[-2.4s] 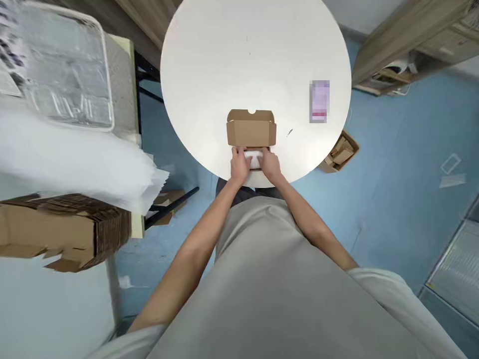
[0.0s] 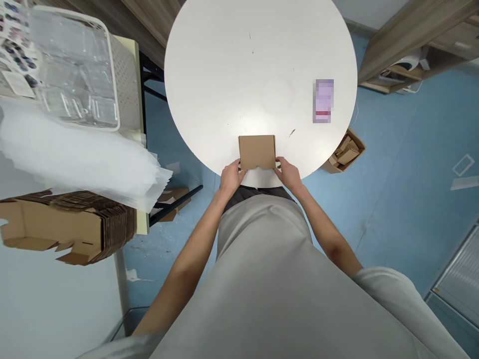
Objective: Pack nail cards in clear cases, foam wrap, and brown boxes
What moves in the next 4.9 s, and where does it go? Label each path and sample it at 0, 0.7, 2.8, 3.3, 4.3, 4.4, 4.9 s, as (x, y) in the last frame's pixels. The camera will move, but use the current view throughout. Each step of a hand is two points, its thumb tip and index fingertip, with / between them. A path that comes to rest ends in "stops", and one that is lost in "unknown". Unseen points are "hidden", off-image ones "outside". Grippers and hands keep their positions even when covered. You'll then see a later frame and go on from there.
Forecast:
small brown cardboard box: (257, 153) (257, 154) (256, 143) (259, 153) (262, 169) (264, 174) (287, 202)
left hand: (245, 172)/(246, 162) (245, 165)/(243, 162) (250, 157)/(236, 131) (243, 153)/(239, 152) (245, 164)/(244, 164) (245, 169)/(244, 167) (292, 227)/(295, 214)
right hand: (275, 168)/(273, 160) (271, 161)/(275, 163) (273, 152)/(271, 138) (274, 152)/(274, 158) (275, 174)/(275, 165) (277, 179)/(276, 171) (294, 202)/(285, 198)

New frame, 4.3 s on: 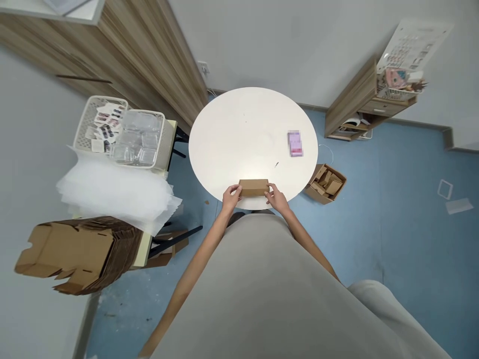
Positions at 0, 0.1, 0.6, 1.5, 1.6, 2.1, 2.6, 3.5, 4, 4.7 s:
small brown cardboard box: (254, 187) (255, 189) (272, 204) (344, 189) (351, 190) (376, 179) (376, 179) hidden hidden hidden
left hand: (241, 185)/(241, 187) (241, 188)/(240, 189) (277, 222)/(278, 211) (327, 190)/(321, 187) (335, 190)/(328, 187) (355, 179)/(353, 174) (337, 180)/(336, 178) (232, 215)/(234, 216) (191, 212)/(194, 212) (128, 175)/(127, 176)
right hand: (265, 193)/(265, 187) (266, 195)/(266, 191) (282, 211)/(275, 210) (349, 199)/(347, 200) (355, 199)/(352, 202) (375, 193)/(371, 198) (357, 188)/(355, 190) (247, 213)/(248, 212) (204, 199)/(208, 200) (180, 158)/(185, 163)

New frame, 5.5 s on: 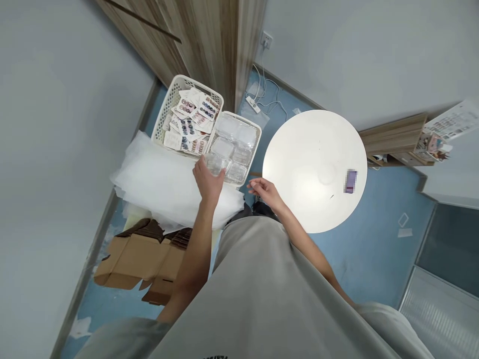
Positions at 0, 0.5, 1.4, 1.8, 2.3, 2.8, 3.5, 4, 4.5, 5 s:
clear plastic hinged case: (216, 164) (229, 166) (262, 174) (298, 184) (330, 213) (328, 210) (315, 216) (323, 215) (314, 208) (311, 204)
white card with dark press-on nails: hidden hidden hidden (272, 162) (293, 193) (296, 193) (296, 193) (296, 193) (296, 193) (291, 190)
left hand: (224, 169)/(205, 153) (236, 173)/(222, 149) unknown
right hand: (249, 182)/(250, 184) (236, 165)/(241, 167) (267, 175)/(266, 177) (309, 188)/(302, 185) (342, 217)/(332, 209) (341, 214)/(327, 207) (321, 228)/(317, 211) (335, 206)/(319, 205) (332, 209)/(317, 208) (328, 207)/(317, 207)

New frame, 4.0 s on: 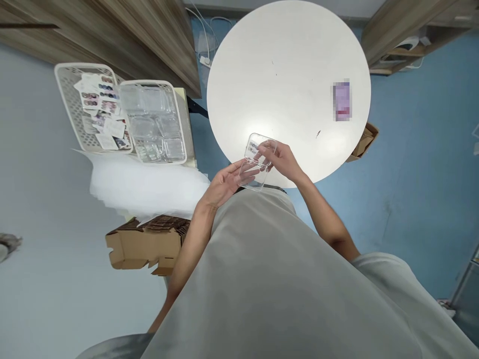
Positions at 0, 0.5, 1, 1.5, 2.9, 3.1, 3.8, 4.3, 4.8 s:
clear plastic hinged case: (256, 164) (249, 158) (262, 155) (294, 157) (287, 153) (288, 155) (281, 156) (278, 157) (275, 159)
white card with dark press-on nails: (254, 148) (254, 148) (253, 147) (253, 146) (271, 158) (246, 157) (272, 161) (275, 165) (274, 165)
left hand: (243, 176)/(251, 159) (241, 157)/(245, 154) (247, 148)/(247, 148) (260, 153)/(249, 143) (269, 156)/(265, 157) (256, 153)/(259, 151) (265, 159)/(260, 160) (269, 165)/(260, 162) (265, 158)/(263, 150)
right hand: (259, 144)/(257, 152) (260, 150)/(259, 157) (271, 150)/(269, 156) (301, 153)/(296, 159) (292, 149)/(288, 153) (293, 150)/(289, 154) (287, 152)/(284, 155) (286, 152)/(282, 155) (287, 154)/(279, 147)

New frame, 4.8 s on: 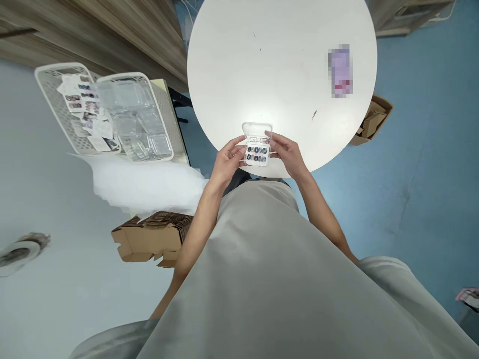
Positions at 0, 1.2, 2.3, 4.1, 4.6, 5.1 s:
clear plastic hinged case: (257, 147) (242, 133) (234, 116) stops
white card with dark press-on nails: (257, 154) (242, 133) (234, 116) stops
thin white foam sheet: hidden hidden (138, 184) (143, 184) (128, 177) (265, 121)
left hand: (246, 147)/(246, 138) (227, 140)/(221, 133) (184, 186)/(171, 184) (175, 190)/(162, 185) (162, 157)/(162, 154) (276, 154)/(284, 154)
right hand: (269, 139)/(263, 132) (243, 138)/(251, 136) (250, 137)/(252, 135) (263, 165)/(262, 164) (244, 159)/(246, 158) (282, 137)/(286, 137)

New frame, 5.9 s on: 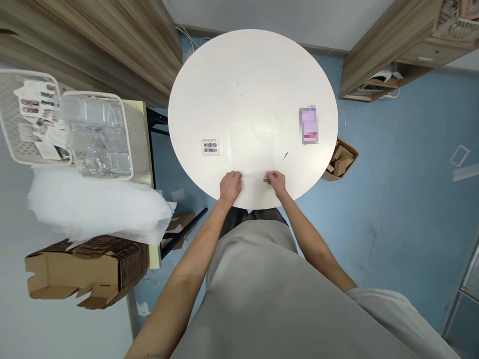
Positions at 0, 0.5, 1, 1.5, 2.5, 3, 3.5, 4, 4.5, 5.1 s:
clear plastic hinged case: (210, 147) (213, 146) (238, 160) (260, 164) stops
white card with dark press-on nails: (210, 147) (213, 146) (238, 160) (261, 164) (258, 164) stops
thin white foam sheet: (254, 153) (253, 161) (247, 147) (248, 147) (250, 147) (251, 147) (248, 147) (247, 149) (255, 143) (258, 145)
left hand: (239, 178)/(243, 177) (215, 156)/(214, 140) (239, 169)/(235, 147) (261, 172)/(262, 154) unknown
right hand: (265, 169)/(267, 175) (266, 182)/(267, 188) (264, 169)/(263, 175) (268, 173)/(266, 177) (256, 172)/(257, 156) (254, 171)/(255, 157) (253, 161)/(254, 155) (242, 148)/(243, 148) (259, 130)/(257, 134) (258, 129)/(261, 137)

